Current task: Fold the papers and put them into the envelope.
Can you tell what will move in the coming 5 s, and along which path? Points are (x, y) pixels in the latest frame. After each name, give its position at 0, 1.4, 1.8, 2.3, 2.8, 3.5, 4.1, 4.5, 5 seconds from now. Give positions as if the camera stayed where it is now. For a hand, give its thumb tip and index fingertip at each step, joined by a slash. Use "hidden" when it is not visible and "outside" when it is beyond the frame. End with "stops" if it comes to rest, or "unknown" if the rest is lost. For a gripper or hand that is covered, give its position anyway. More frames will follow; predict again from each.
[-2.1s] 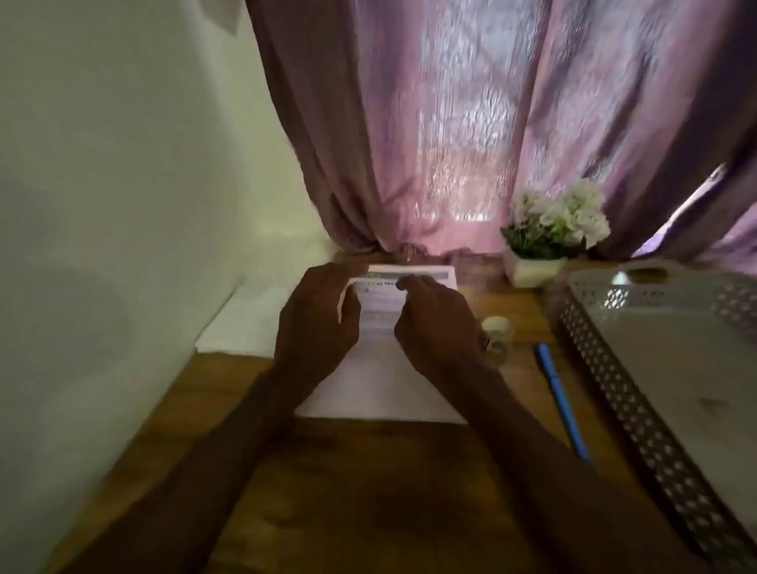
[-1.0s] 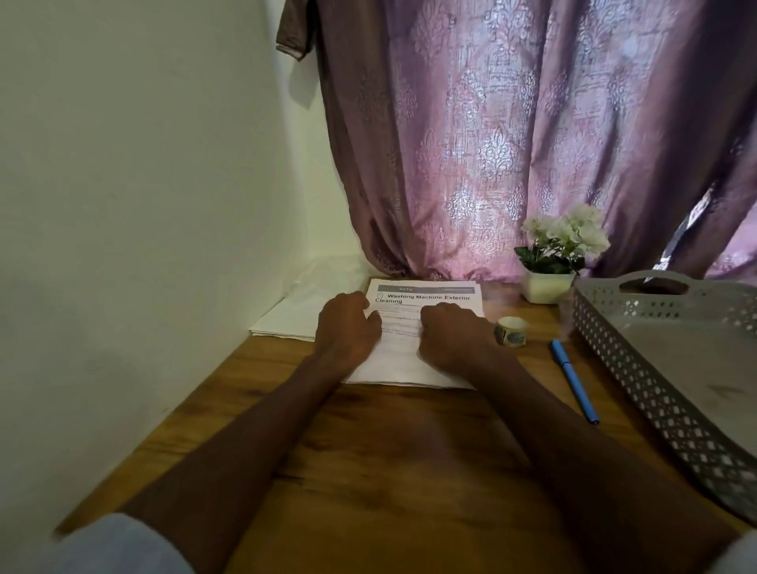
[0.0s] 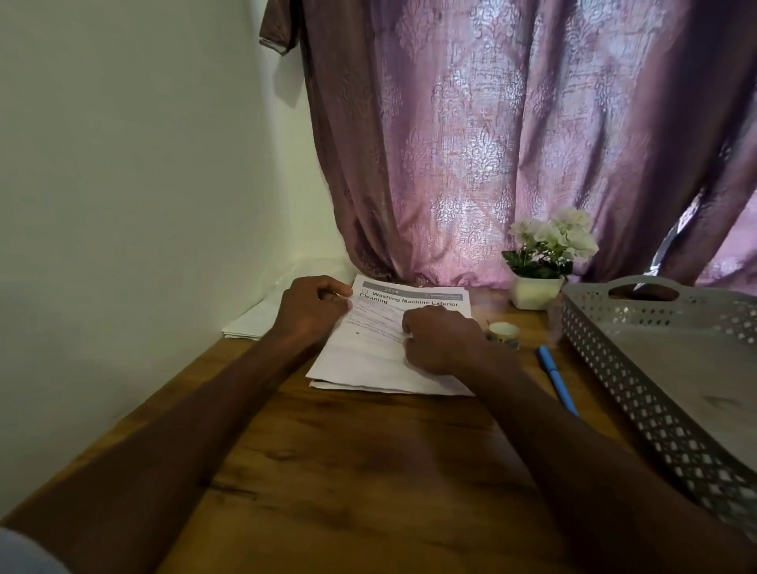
printed paper sheet: (388, 335) (383, 317) (350, 307) (376, 321) (389, 328) (384, 325) (385, 339) (387, 323) (382, 323)
left hand: (350, 302)/(352, 294) (330, 252)/(322, 233) (301, 244)/(307, 228) (314, 248)/(335, 255) (330, 269)/(331, 271) (313, 263)/(314, 264) (303, 264)/(317, 262) (335, 272)/(336, 278) (336, 281)/(333, 277)
right hand: (407, 341)/(406, 325) (423, 278)/(433, 275) (421, 268)/(426, 274) (430, 276)/(429, 267) (433, 270)/(436, 276) (449, 278)/(444, 269) (455, 279)/(440, 267) (446, 273)/(443, 250) (424, 281)/(433, 274)

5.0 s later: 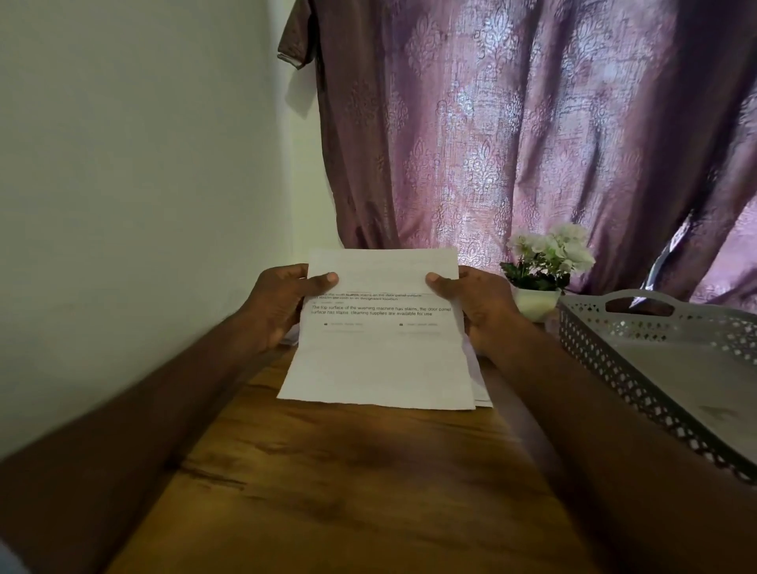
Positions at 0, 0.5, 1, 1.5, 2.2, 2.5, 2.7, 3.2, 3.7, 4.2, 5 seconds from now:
printed paper sheet: (381, 325) (384, 318) (379, 322) (378, 318) (378, 304) (380, 291) (376, 293) (378, 285) (376, 295) (377, 289) (369, 301)
left hand: (336, 281)/(333, 279) (330, 280)/(326, 274) (319, 283)/(326, 272) (318, 271)/(324, 259) (330, 275)/(324, 286) (328, 285)/(323, 276) (323, 285)/(317, 275) (312, 285)/(315, 271) (313, 267)/(320, 268) (312, 265)/(311, 267) (293, 279)/(288, 282)
right hand: (424, 284)/(433, 279) (429, 282)/(442, 276) (440, 292)/(440, 277) (442, 276)/(435, 268) (423, 270)/(432, 276) (419, 292)/(428, 282) (413, 291)/(419, 280) (432, 296)/(432, 279) (460, 298)/(431, 286) (421, 297)/(428, 292) (428, 294)/(421, 280)

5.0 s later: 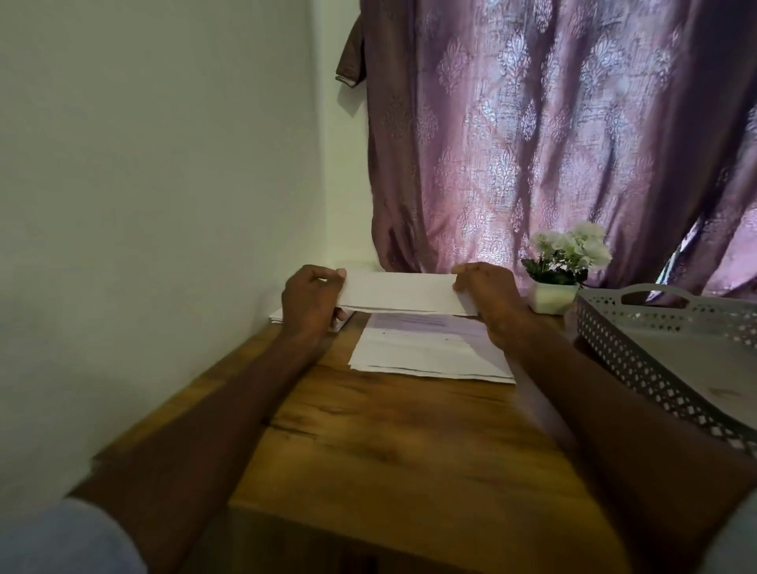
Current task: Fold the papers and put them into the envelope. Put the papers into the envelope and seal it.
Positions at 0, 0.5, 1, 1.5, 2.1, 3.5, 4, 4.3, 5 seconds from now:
printed paper sheet: (405, 292) (418, 379) (417, 438) (413, 429) (406, 429) (425, 304) (413, 341) (413, 343) (427, 339)
left hand: (338, 273)/(334, 276) (346, 322)/(355, 332) (413, 417)/(415, 372) (402, 429)/(402, 378) (385, 419)/(364, 369) (386, 282)/(380, 287) (393, 327)/(389, 310) (391, 322)/(393, 303) (290, 326)/(298, 290)
right hand: (457, 286)/(450, 274) (486, 347)/(474, 344) (429, 415)/(415, 389) (432, 429)/(430, 383) (442, 429)/(444, 392) (444, 300)/(457, 293) (434, 327)/(448, 321) (437, 327)/(448, 329) (314, 313)/(329, 306)

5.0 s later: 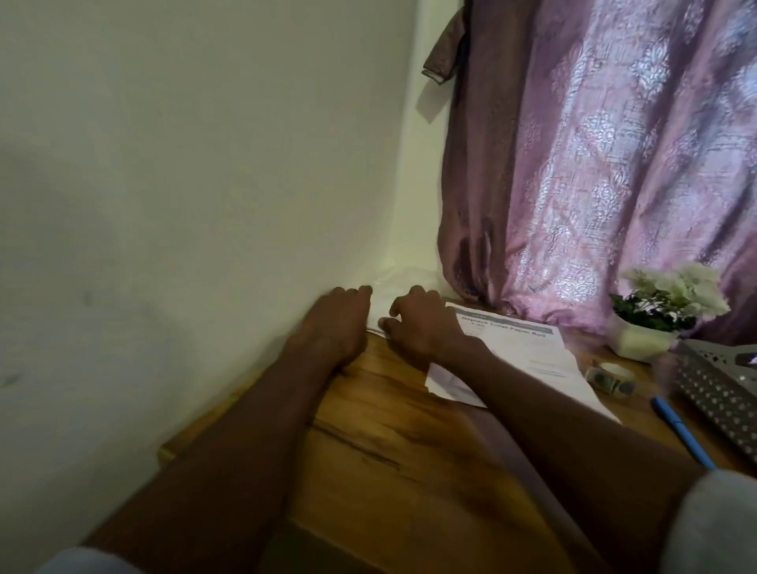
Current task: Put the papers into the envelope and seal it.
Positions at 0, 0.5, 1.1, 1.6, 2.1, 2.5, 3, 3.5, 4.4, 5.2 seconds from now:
printed paper sheet: (520, 361) (520, 361) (520, 361) (520, 361) (520, 361) (520, 361) (513, 374) (520, 353) (577, 301) (577, 269)
white envelope with yellow strip: (381, 310) (384, 314) (466, 272) (480, 365) (425, 319) (434, 359) (424, 375) (425, 384) (436, 415) (445, 416)
left hand: (351, 328)/(364, 291) (362, 316)/(368, 271) (402, 221)/(426, 258) (554, 237)/(537, 290) (462, 262)/(467, 276) (442, 292)/(444, 294) (435, 284)/(436, 287) (442, 291)/(439, 294) (492, 312)/(485, 322) (505, 337)/(500, 332)
right hand: (380, 319)/(394, 313) (377, 327)/(386, 321) (539, 247)/(542, 224) (582, 278)/(562, 247) (544, 294)/(545, 285) (483, 346)/(515, 348) (482, 337)/(521, 335) (505, 335)/(532, 331) (560, 281)/(573, 270) (552, 285)/(574, 269)

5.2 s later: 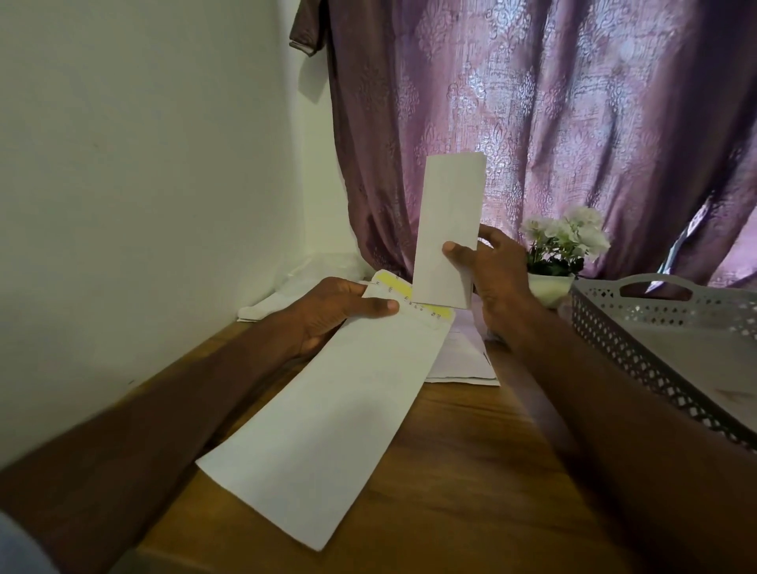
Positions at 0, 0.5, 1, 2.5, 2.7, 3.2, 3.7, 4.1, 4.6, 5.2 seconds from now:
printed paper sheet: (448, 230) (445, 232) (437, 236) (422, 267) (425, 262) (425, 262) (421, 256) (423, 266) (413, 274) (409, 277)
left hand: (396, 308)/(398, 304) (397, 308)/(399, 305) (396, 304)/(397, 302) (388, 296)/(386, 299) (385, 293)/(388, 297) (385, 295)/(386, 297) (386, 292)/(384, 296) (386, 296)/(385, 299) (372, 271)/(375, 289) (373, 271)/(375, 286)
right hand: (442, 249)/(461, 230) (439, 253)/(449, 237) (433, 255)/(443, 238) (436, 269)/(440, 267) (438, 264)/(440, 261) (437, 265)/(440, 263) (429, 262)/(430, 261) (430, 272)/(431, 270) (423, 275)/(427, 274) (419, 280)/(421, 278)

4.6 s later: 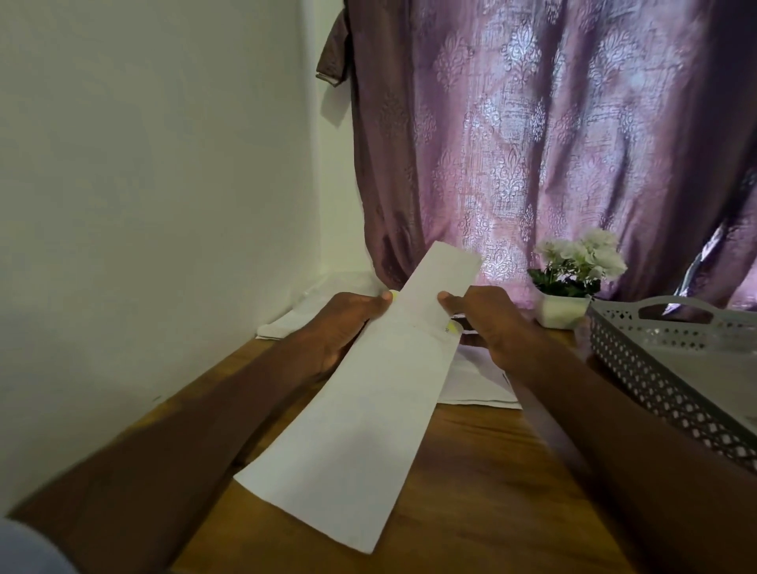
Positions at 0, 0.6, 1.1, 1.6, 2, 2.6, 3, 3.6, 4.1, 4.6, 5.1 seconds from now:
white envelope with yellow strip: (363, 417) (355, 414) (359, 407) (375, 404) (384, 404) (381, 406) (381, 409) (377, 411) (367, 406) (357, 408) (353, 412)
left hand: (390, 291)/(392, 308) (392, 291)/(393, 306) (399, 307)/(399, 319) (401, 305)/(403, 320) (401, 308)/(403, 317) (402, 310)/(404, 318) (403, 311)/(407, 318) (404, 308)/(405, 317) (383, 291)/(383, 302) (385, 284)/(387, 298) (400, 294)/(401, 310)
right hand: (440, 295)/(443, 294) (436, 300)/(437, 298) (442, 299)/(441, 297) (430, 312)/(432, 301) (436, 313)/(435, 302) (437, 308)/(435, 296) (434, 307)/(428, 304) (434, 311)/(435, 298) (431, 274)/(423, 297) (419, 280)/(415, 307) (418, 269)/(419, 310)

